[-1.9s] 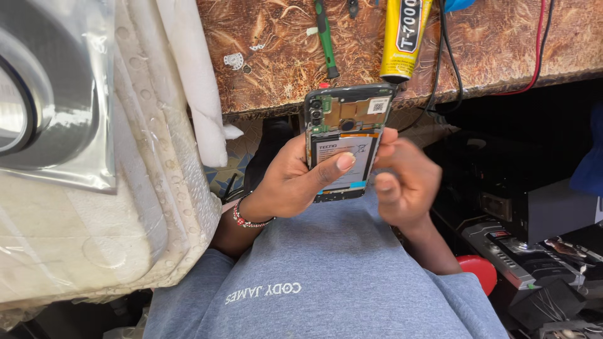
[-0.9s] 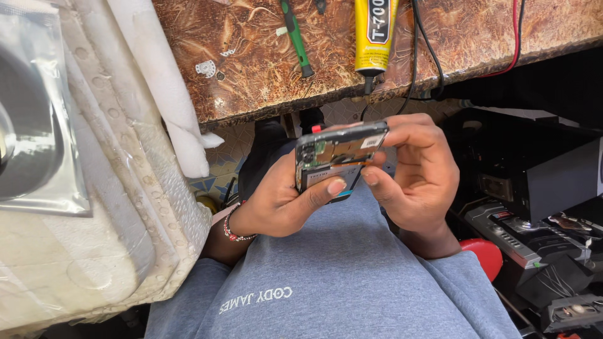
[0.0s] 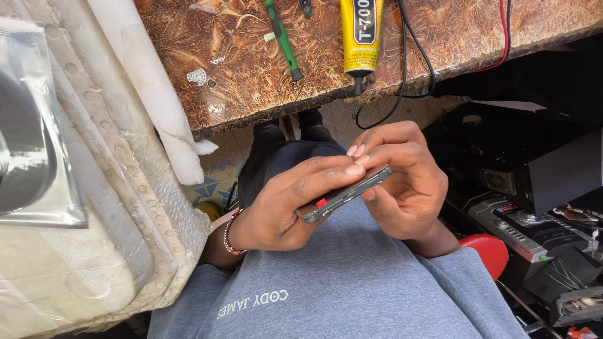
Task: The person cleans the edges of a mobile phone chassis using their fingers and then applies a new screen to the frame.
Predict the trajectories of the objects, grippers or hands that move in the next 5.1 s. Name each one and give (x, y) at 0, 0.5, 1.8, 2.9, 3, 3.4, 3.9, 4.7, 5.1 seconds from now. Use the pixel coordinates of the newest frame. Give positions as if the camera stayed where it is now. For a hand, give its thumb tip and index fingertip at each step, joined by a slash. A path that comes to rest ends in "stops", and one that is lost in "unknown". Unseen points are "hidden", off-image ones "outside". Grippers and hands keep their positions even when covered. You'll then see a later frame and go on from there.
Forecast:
black smartphone with exposed back: (345, 193) (347, 205) (306, 167) (316, 150) (314, 162) (338, 156) (330, 165) stops
left hand: (333, 204)/(353, 174) (338, 208)/(359, 182) (322, 187)/(340, 162) (306, 150)/(302, 106) (312, 165)/(307, 123) (363, 167)/(346, 127) (353, 180)/(332, 146) (349, 184)/(331, 142) (343, 177)/(325, 143)
right hand: (368, 190)/(362, 164) (371, 187)/(363, 171) (363, 183)/(353, 133) (342, 186)/(352, 189) (336, 192)/(342, 192) (347, 185)/(357, 188) (340, 188)/(348, 187) stops

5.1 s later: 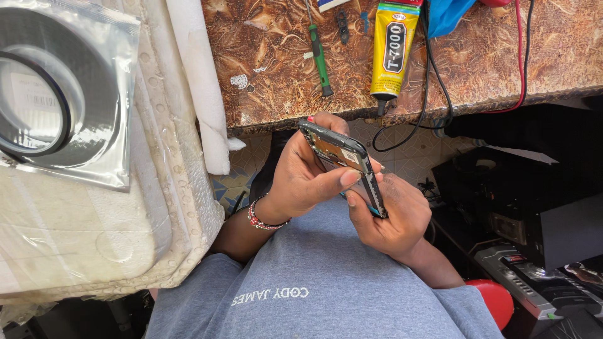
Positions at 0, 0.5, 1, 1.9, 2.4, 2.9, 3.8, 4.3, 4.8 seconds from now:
black smartphone with exposed back: (345, 166) (341, 166) (341, 164) (364, 172) (363, 171) (342, 158) (328, 143) (337, 144) (347, 175)
left hand: (359, 176)/(345, 144) (352, 171)/(337, 141) (355, 169)/(340, 136) (385, 181)/(373, 161) (379, 179)/(369, 162) (362, 155)/(349, 132) (344, 135)/(332, 112) (294, 118)/(324, 94) (331, 176)/(384, 113)
right hand: (351, 191)/(358, 192) (350, 189)/(356, 192) (348, 186)/(357, 190) (389, 176)/(401, 161) (387, 172)/(398, 162) (372, 190)/(370, 158) (337, 171)/(344, 172) (354, 163)/(344, 168) (365, 188)/(348, 210)

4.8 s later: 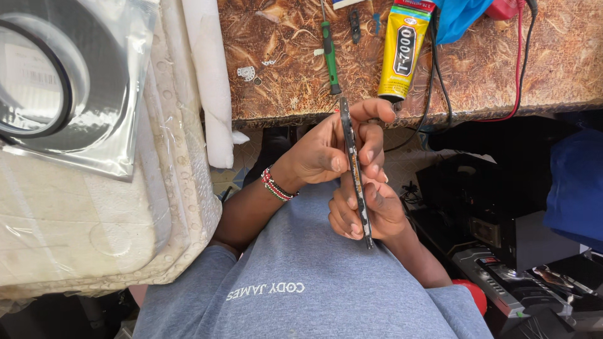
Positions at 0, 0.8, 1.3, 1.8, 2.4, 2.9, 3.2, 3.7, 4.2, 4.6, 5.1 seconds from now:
black smartphone with exposed back: (355, 172) (337, 143) (358, 121) (350, 122) (333, 114) (342, 124) (348, 134) (335, 123) (334, 125) (333, 116) (329, 129)
left hand: (342, 172)/(395, 112) (349, 122)/(348, 110) (300, 106)/(350, 79) (376, 144)/(389, 124) (361, 129)/(377, 116) (368, 140)/(378, 124) (372, 156)/(379, 140) (359, 143)/(371, 114) (357, 138)/(368, 115) (357, 128)/(363, 101) (341, 150)/(357, 119)
right hand: (372, 186)/(353, 207) (418, 207)/(359, 167) (382, 170)/(362, 158) (376, 185)/(364, 187) (369, 217)/(376, 166) (363, 220)/(375, 137) (379, 212)/(384, 124) (370, 241)/(366, 151) (376, 234)/(365, 156) (411, 191)/(388, 204) (370, 207)/(373, 195)

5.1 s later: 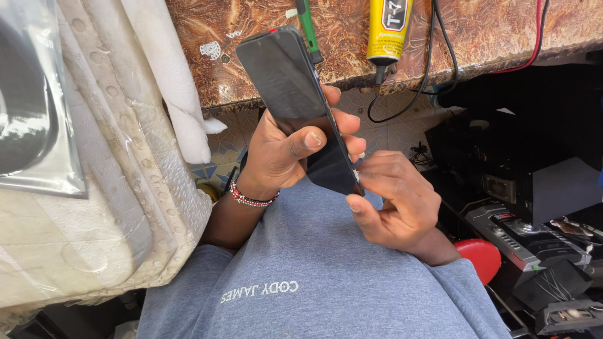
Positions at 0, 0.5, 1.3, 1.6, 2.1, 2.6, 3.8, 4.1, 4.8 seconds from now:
black smartphone with exposed back: (303, 113) (324, 98) (332, 106) (331, 107) (340, 98) (355, 107) (390, 187) (400, 195) (378, 200)
left hand: (318, 137)/(337, 97) (303, 100)/(346, 82) (273, 108)/(351, 85) (274, 109)/(351, 86) (336, 154)/(353, 94) (344, 159)/(326, 73) (373, 222)/(388, 170) (376, 223)/(395, 193) (351, 236)/(385, 201)
right hand: (354, 200)/(359, 184) (368, 145)/(340, 161) (361, 137)/(342, 169) (360, 137)/(340, 168) (360, 148)/(337, 152) (349, 159)/(333, 173) (351, 149)/(343, 157) (375, 147)/(367, 153) (358, 164)/(346, 166)

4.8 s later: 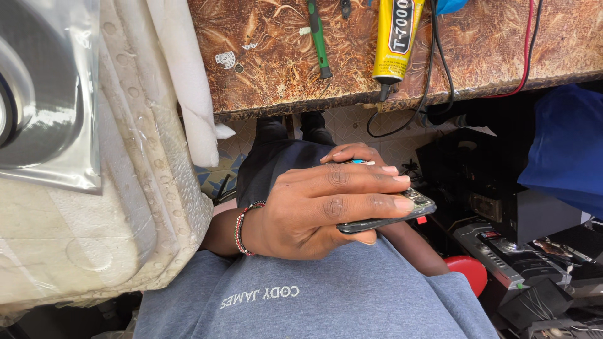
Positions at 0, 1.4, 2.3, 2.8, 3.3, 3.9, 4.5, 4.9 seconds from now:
black smartphone with exposed back: (384, 209) (332, 171) (346, 205) (359, 204) (331, 148) (354, 116) (306, 116) (325, 123)
left hand: (367, 239)/(399, 207) (343, 207)/(341, 155) (373, 222)/(368, 190) (383, 220)/(380, 194) (332, 118)/(331, 98) (337, 144)/(334, 93) (257, 113)/(342, 75) (268, 106)/(381, 94)
right hand: (362, 174)/(349, 177) (361, 193)/(351, 190) (401, 198)/(371, 163) (415, 201)/(401, 189) (357, 176)/(366, 192) (372, 153)/(367, 165) (338, 193)/(343, 144) (366, 180)/(352, 160)

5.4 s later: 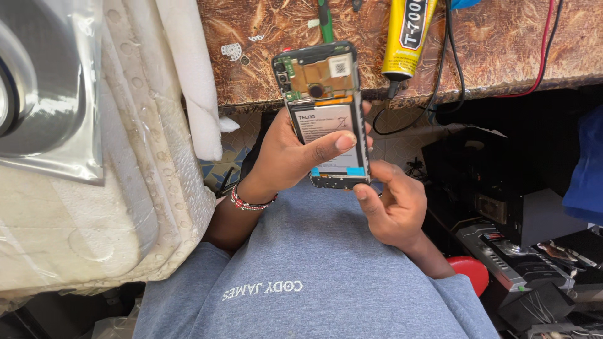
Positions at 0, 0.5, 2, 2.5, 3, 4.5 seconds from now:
black smartphone with exposed back: (325, 118) (315, 137) hidden hidden (317, 136) (395, 130)
left hand: (351, 141)/(365, 109) (339, 170)/(346, 145) unknown
right hand: (361, 188)/(359, 170) (346, 213)/(358, 186) (327, 188)/(325, 196) (353, 191)/(351, 186) (462, 193)/(428, 169) outside

